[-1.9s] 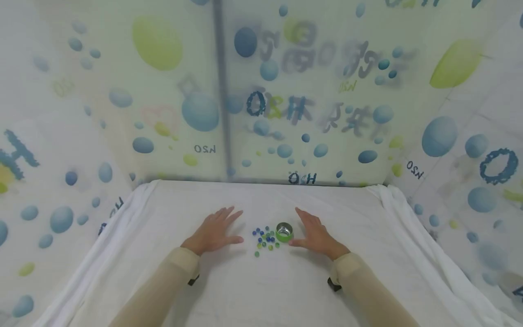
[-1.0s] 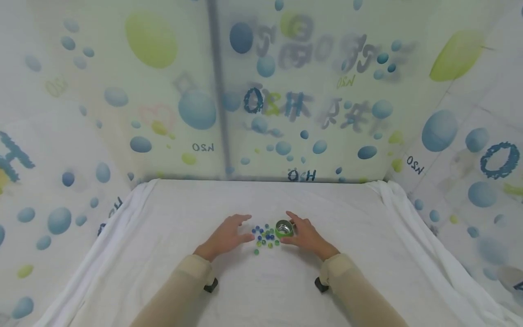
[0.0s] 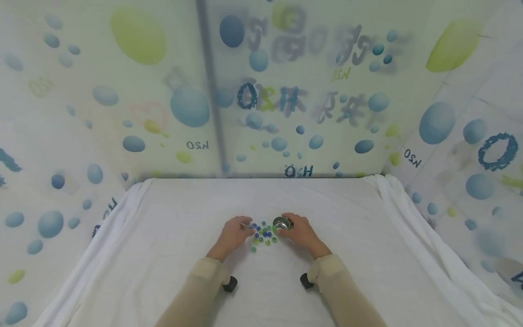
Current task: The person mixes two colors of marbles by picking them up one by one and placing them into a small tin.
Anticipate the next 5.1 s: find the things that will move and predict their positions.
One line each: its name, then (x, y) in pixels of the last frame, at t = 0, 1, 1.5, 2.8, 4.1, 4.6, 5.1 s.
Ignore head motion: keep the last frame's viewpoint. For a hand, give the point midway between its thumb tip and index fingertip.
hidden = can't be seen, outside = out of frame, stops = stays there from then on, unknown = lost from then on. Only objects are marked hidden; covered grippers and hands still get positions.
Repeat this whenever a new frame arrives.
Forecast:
blue glass marble: (251, 226) (251, 226) (251, 226) (257, 223) (267, 221) (272, 218) (275, 217)
left hand: (248, 226) (247, 227) (247, 228) (255, 223) (265, 221) (269, 219) (271, 219)

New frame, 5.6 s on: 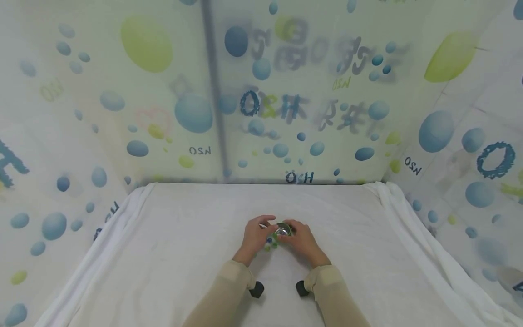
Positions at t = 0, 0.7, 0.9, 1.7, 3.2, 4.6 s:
left hand: (272, 222) (267, 222) (266, 221) (253, 221) (250, 229) (252, 226)

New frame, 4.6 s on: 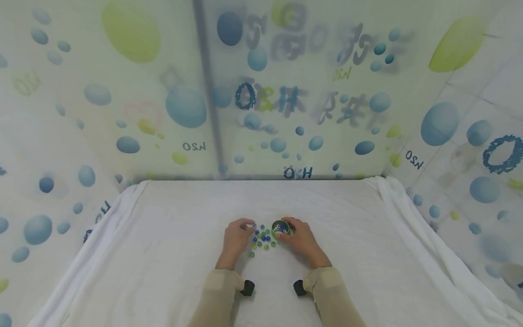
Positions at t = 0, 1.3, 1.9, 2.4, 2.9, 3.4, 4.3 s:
blue glass marble: (254, 226) (262, 219) (266, 217) (269, 218) (273, 219) hidden hidden
left hand: (249, 225) (259, 219) (263, 217) (265, 218) (269, 219) (269, 219) (255, 216)

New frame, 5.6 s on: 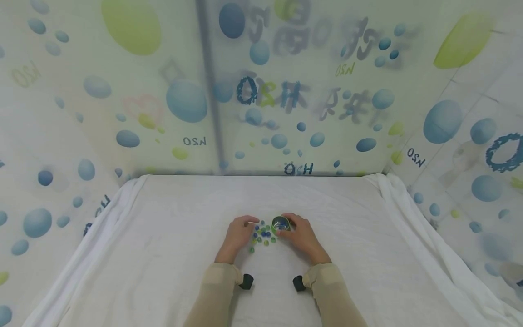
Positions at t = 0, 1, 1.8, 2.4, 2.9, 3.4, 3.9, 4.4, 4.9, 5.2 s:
blue glass marble: (257, 227) (257, 227) (257, 225) (259, 220) (261, 218) (264, 217) (267, 213) (271, 214) (274, 214) hidden
left hand: (251, 224) (251, 227) (252, 225) (253, 219) (256, 218) (259, 216) (261, 213) (266, 213) (268, 214) (270, 215)

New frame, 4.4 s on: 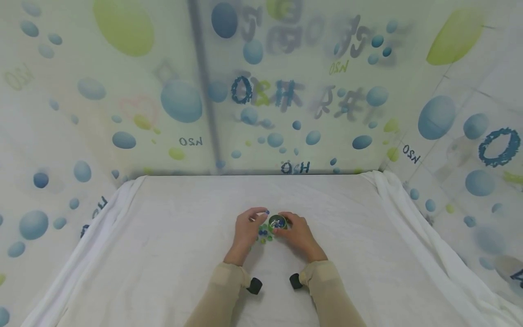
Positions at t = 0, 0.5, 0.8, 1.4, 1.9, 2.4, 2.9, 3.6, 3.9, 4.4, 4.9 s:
left hand: (262, 212) (264, 213) (267, 213) (262, 212) (255, 211) (250, 211) (247, 218) (248, 230) stops

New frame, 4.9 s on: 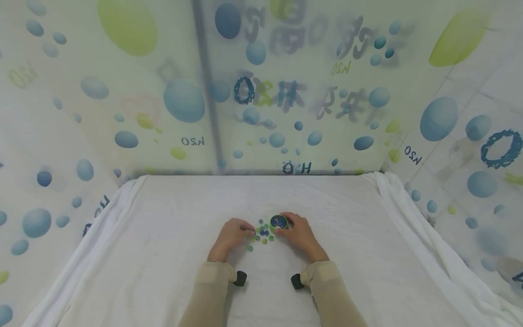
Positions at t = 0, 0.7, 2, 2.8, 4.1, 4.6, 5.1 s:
blue glass marble: (254, 233) (254, 228) (265, 221) (267, 218) (272, 217) hidden hidden
left hand: (249, 233) (249, 228) (260, 219) (263, 217) (267, 216) (266, 216) (261, 215)

